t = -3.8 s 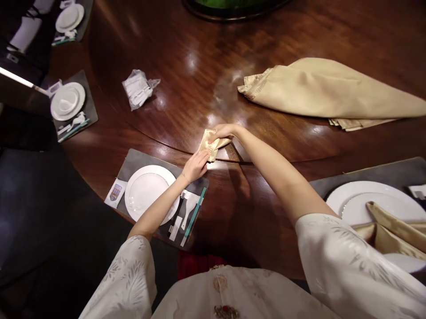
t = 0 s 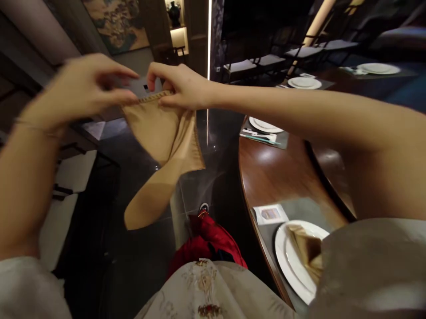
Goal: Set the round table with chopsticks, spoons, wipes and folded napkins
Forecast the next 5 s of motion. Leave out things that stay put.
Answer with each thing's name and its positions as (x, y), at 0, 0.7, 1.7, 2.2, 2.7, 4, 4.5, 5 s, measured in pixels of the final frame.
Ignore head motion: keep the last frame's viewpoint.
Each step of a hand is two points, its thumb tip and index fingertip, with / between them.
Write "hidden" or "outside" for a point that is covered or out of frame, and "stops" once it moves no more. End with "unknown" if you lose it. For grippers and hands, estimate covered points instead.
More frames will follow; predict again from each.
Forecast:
gold satin napkin: (165, 146) (202, 89) (254, 52) (309, 20) (375, 24) (372, 114) (372, 118) (375, 111)
left hand: (147, 103)/(146, 87) (180, 53)/(176, 52) (251, 36)/(251, 39) (306, 2)/(308, 1) outside (332, 107)/(329, 109) (332, 111)/(336, 111) (346, 103)/(343, 103)
right hand: (161, 98)/(146, 88) (219, 63)/(215, 68) (280, 31)/(285, 36) outside outside (332, 123)/(330, 126) (331, 128)/(335, 131) (342, 125)/(336, 126)

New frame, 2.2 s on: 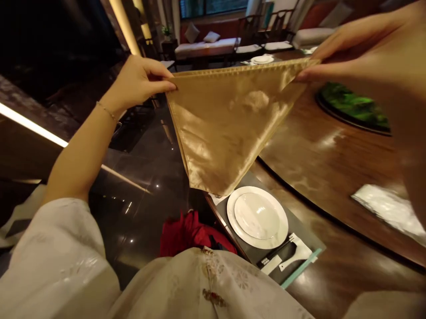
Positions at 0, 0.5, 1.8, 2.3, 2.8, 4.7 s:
gold satin napkin: (223, 124) (289, 87) (298, 141) (297, 142) (299, 139) (291, 143)
left hand: (177, 90)/(173, 83) (273, 43)/(279, 35) (260, 146)/(260, 149) (260, 147)/(262, 144) (268, 138)/(265, 139) (270, 138)/(267, 139)
right hand: (315, 65)/(300, 68) (384, 38)/(378, 41) (291, 171)/(289, 172) (290, 172)/(294, 172) (298, 167)/(293, 169) (297, 167)/(292, 170)

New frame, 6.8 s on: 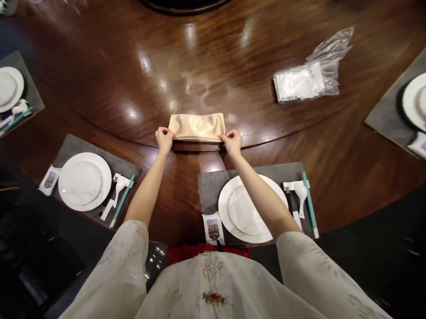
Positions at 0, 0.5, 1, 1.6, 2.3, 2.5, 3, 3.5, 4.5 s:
gold satin napkin: (197, 127) (192, 128) (182, 126) (191, 129) (194, 132) (194, 130) (194, 127) (188, 149) (253, 211)
right hand: (222, 135)/(226, 137) (204, 133)/(213, 124) unknown

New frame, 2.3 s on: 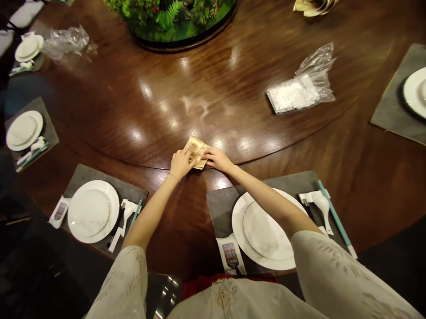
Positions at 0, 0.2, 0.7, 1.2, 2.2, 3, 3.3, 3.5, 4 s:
gold satin napkin: (196, 152) (196, 149) (196, 147) (192, 169) (271, 232) (269, 234) (272, 235) stops
large round wooden turntable: (196, 62) (196, 62) (196, 62) (196, 62) (196, 62) (196, 62) (196, 68) (187, 64) (159, 52)
right hand: (203, 162)/(201, 160) (201, 160)/(202, 159) (207, 140)/(210, 138) (197, 172)/(195, 165) (283, 265)/(294, 252) (338, 252)/(346, 240) (356, 248)/(347, 238) (327, 206)/(317, 203) (283, 157)/(281, 157)

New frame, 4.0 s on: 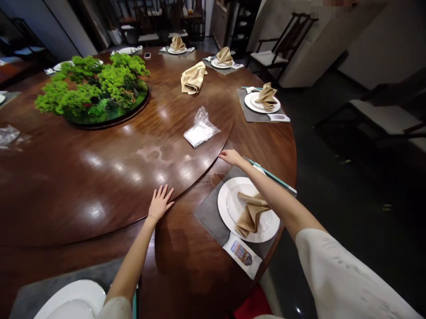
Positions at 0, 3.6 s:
large round wooden turntable: (106, 128) outside

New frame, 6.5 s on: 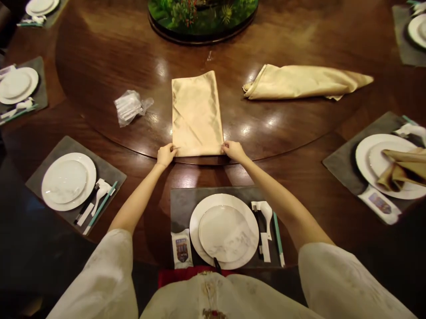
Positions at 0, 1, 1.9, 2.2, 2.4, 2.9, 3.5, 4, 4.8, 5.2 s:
gold satin napkin: (197, 115) (198, 124) (199, 125) (200, 125) (200, 123) (201, 133) (200, 134) (200, 134) (201, 141) (201, 144)
left hand: (176, 150)/(175, 149) (175, 155)/(174, 153) (176, 152)/(173, 147) (176, 151)/(172, 147) (175, 148)/(172, 145) (177, 156)/(180, 151) (175, 154)/(174, 149) (178, 150)/(176, 146) (176, 145)/(172, 145) (201, 164)/(206, 152)
right hand: (224, 148)/(222, 149) (224, 156)/(224, 158) (221, 154)/(224, 148) (221, 152)/(221, 148) (221, 147)/(222, 146) (224, 158)/(220, 156) (223, 154)/(223, 154) (222, 150)/(224, 145) (226, 153)/(229, 155) (226, 154)/(232, 151)

